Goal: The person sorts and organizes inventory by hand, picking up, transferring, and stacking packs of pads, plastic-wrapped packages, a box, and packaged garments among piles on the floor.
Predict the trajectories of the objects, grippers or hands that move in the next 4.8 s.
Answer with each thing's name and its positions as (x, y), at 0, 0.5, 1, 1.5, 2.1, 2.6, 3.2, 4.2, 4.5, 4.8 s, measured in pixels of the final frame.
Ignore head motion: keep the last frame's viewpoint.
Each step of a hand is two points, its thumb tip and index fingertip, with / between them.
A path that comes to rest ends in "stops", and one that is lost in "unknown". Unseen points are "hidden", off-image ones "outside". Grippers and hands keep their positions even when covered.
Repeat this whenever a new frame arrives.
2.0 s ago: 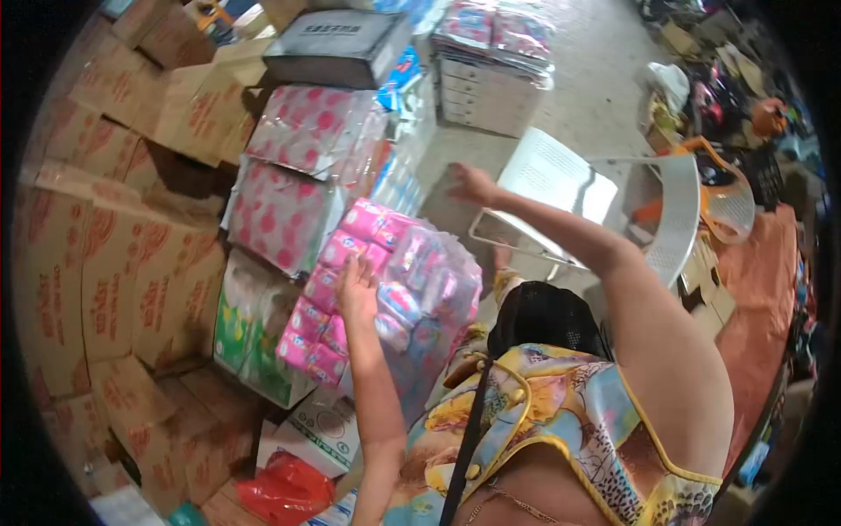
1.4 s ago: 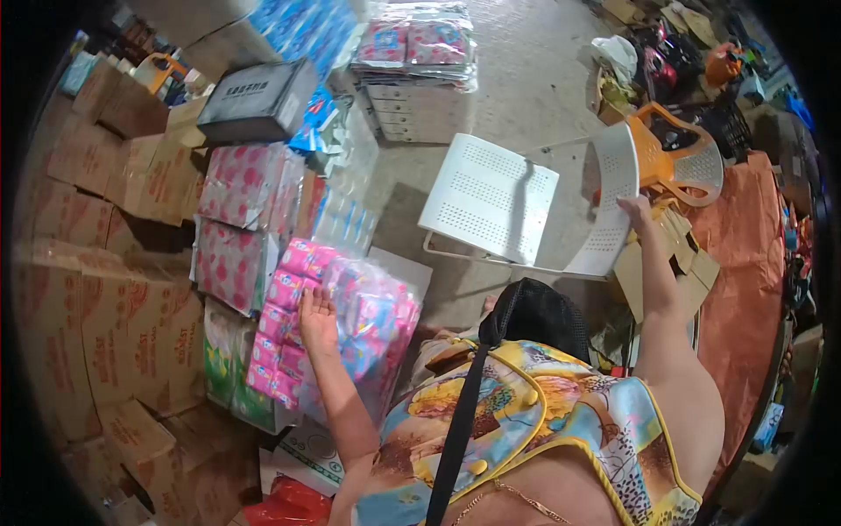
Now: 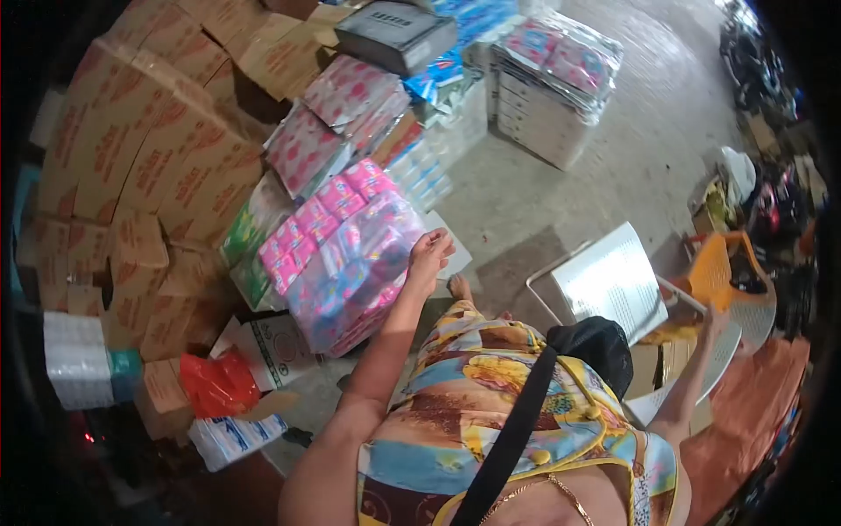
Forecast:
white folding chair: (631, 302) (577, 236) stops
pink polka-dot garment package: (352, 96) (352, 96) (352, 96) (347, 91) (364, 96) (378, 128) (372, 118) (551, 110) (559, 114) (552, 87)
left hand: (447, 236)/(445, 232) (384, 161)/(389, 163) (351, 116)/(362, 119) (344, 118)/(361, 129) (366, 110)/(371, 113) (373, 158)/(380, 160) (350, 182)/(382, 184) (533, 94)/(529, 95) (540, 90)/(536, 91) (535, 59)/(532, 63)
right hand: (709, 298)/(714, 297) (479, 139)/(480, 137) (411, 156)/(416, 157) (390, 160)/(395, 166) (420, 113)/(421, 128) (412, 91)/(402, 113) (389, 115)/(385, 108) (589, 109)/(586, 109) (594, 119)/(589, 121) (582, 89)/(579, 91)

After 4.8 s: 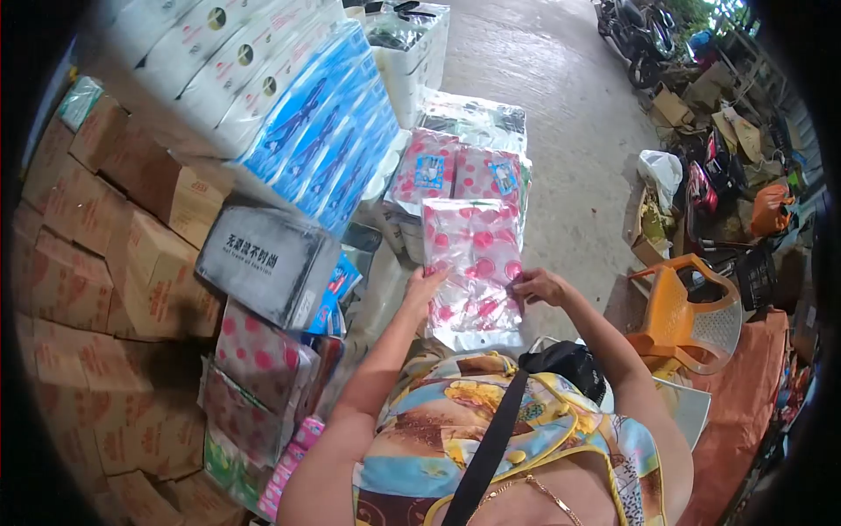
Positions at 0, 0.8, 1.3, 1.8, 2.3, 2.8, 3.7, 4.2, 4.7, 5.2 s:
pink polka-dot garment package: (472, 270) (433, 175) (423, 164) stops
pink polka-dot garment package: (263, 352) (263, 352) (263, 352) (263, 352) (263, 352) (263, 352) (257, 358) (258, 374) (293, 376) (286, 382)
left hand: (447, 269)/(444, 266) (409, 167)/(402, 165) (408, 186)/(385, 171) (411, 209)/(403, 207) (369, 286)/(370, 287) (358, 377)/(364, 374) (281, 402)/(295, 399) (284, 438)/(298, 420) (284, 412)/(302, 397) (284, 426)/(296, 406)
right hand: (514, 288)/(509, 284) (457, 189)/(458, 188) (442, 191)/(450, 173) (397, 198)/(400, 197) (359, 270)/(363, 272) (348, 365)/(333, 359) (283, 336)/(289, 328) (283, 370)/(277, 366) (321, 367)/(315, 359) (318, 373)/(308, 361)

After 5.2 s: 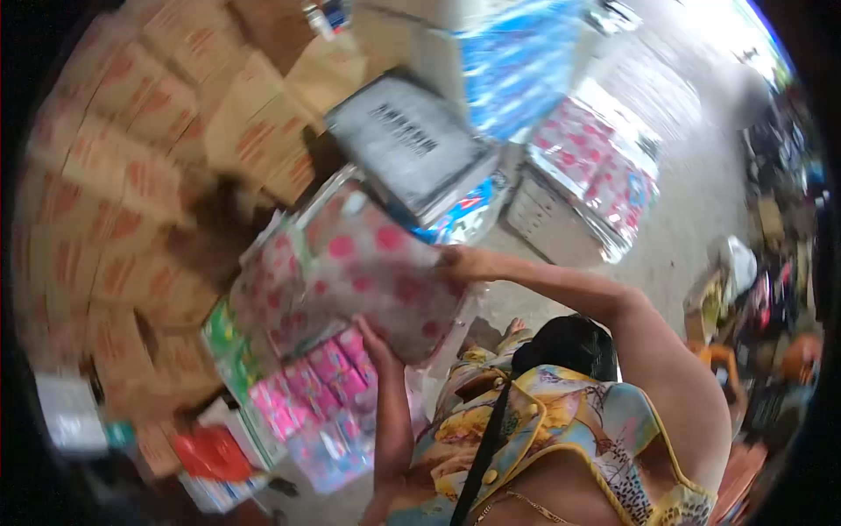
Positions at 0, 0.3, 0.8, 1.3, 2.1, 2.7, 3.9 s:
pink polka-dot garment package: (381, 274) (387, 224) (567, 229) (612, 230) (626, 185) (622, 167) (622, 167)
left hand: (353, 319)/(371, 304) (344, 297)/(357, 286) (558, 238)/(547, 232) (612, 212)/(609, 211) (607, 179)/(605, 156) (488, 248)/(474, 240) (264, 321)/(252, 333)
right hand: (436, 278)/(425, 261) (485, 260)/(466, 225) (608, 252)/(605, 238) (644, 242)/(642, 230) (640, 188)/(654, 177) (492, 195)/(483, 194) (312, 291)/(312, 291)

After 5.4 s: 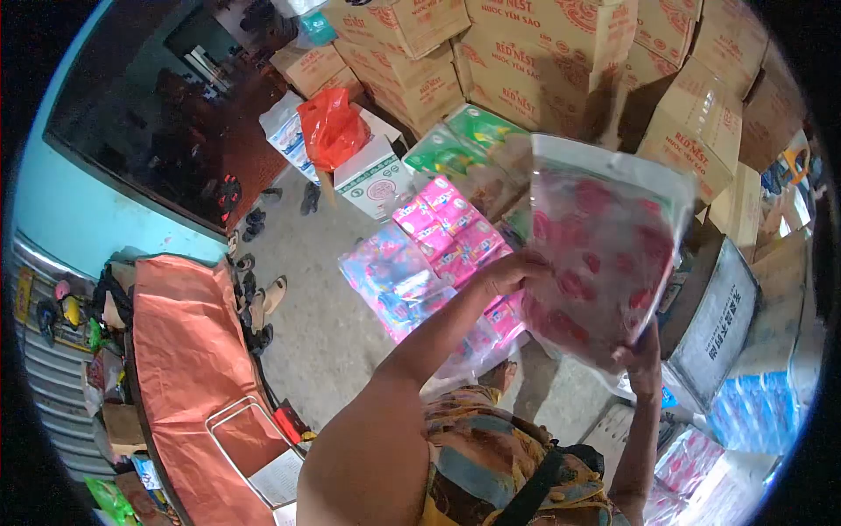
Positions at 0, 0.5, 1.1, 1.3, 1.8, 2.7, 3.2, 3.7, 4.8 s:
pink polka-dot garment package with green edge: (602, 256) (673, 446) (621, 515) (667, 496) (691, 467) stops
orange polka-dot garment package: (620, 289) (620, 289) (620, 289) (620, 289) (620, 289) (620, 289) (616, 286) (615, 293) (683, 355)
left hand: (546, 271)/(557, 270) (664, 451)/(681, 429) (632, 502)/(632, 498) (684, 490)/(685, 485) (693, 461)/(711, 444) (615, 405)/(615, 390) (560, 335)/(551, 325) (548, 310)/(548, 319) (607, 356)/(612, 352)
right hand: (617, 350)/(638, 304) (648, 499)/(654, 490) outside (652, 525)/(653, 522) (674, 492)/(683, 501) (614, 402)/(617, 398) (602, 336)/(613, 320) (629, 344)/(634, 329) (649, 466)/(686, 419)

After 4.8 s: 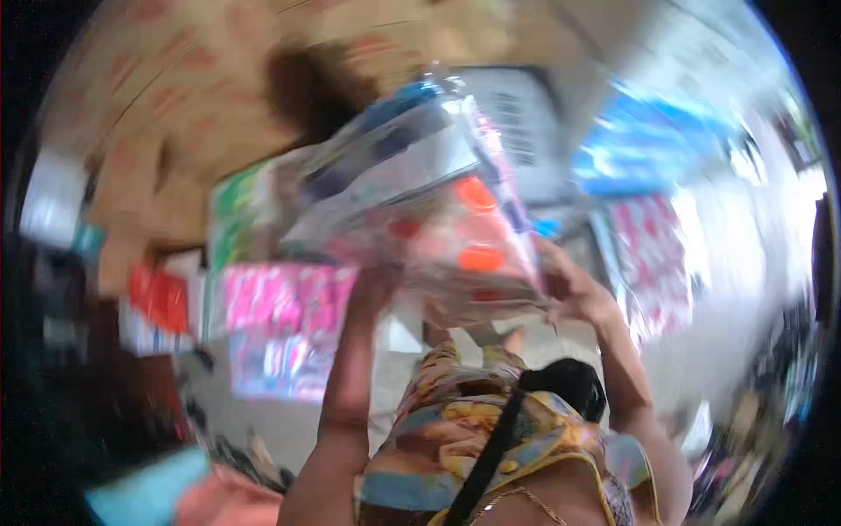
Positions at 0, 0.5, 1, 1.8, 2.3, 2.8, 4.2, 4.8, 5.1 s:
orange polka-dot garment package: (440, 217) (651, 311) (675, 314) (674, 302) (664, 303) (659, 298) hidden hidden hidden
left hand: (406, 276)/(407, 269) (630, 296)/(629, 290) (674, 293)/(664, 274) (639, 290)/(627, 292) (640, 282)/(630, 287) (628, 280)/(605, 282) (361, 271)/(368, 270) (294, 223)/(288, 224) (290, 203)/(280, 211)
right hand: (544, 318)/(535, 245) (647, 343)/(647, 333) (674, 338)/(674, 333) (675, 305)/(697, 310) (663, 275)/(680, 266) (659, 273)/(676, 264) (383, 236)/(378, 226) (333, 199)/(343, 190) (346, 201)/(358, 194)

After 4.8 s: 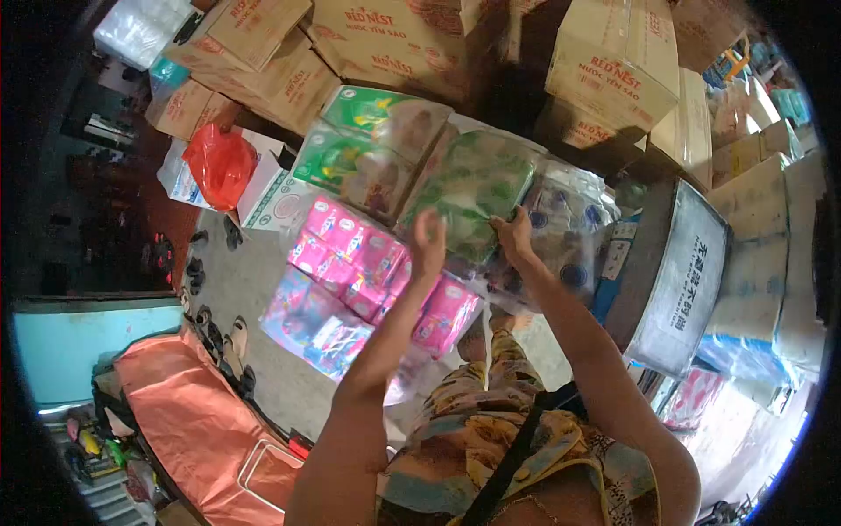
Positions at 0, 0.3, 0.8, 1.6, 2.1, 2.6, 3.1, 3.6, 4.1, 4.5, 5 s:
green polka-dot garment package: (473, 195) (474, 189) (476, 187) (488, 235) (639, 351) (659, 459) (697, 440) (706, 415) (702, 406) stops
left hand: (443, 219)/(434, 211) (438, 179)/(418, 174) (455, 178)/(425, 180) (436, 282)/(443, 254) (556, 395)/(564, 354) (638, 457)/(646, 446) (702, 424)/(707, 408) (686, 418)/(698, 391) (674, 413)/(680, 389) (639, 407)/(638, 389) (560, 358)/(553, 346)
right hand: (494, 213)/(506, 207) (497, 214)/(509, 211) (506, 218)/(505, 215) (549, 275)/(543, 254) (622, 401)/(625, 384) (632, 489)/(645, 475) (678, 462)/(680, 454) (689, 428)/(694, 423) (685, 414)/(682, 418) (693, 421)/(703, 412) (583, 386)/(585, 363)

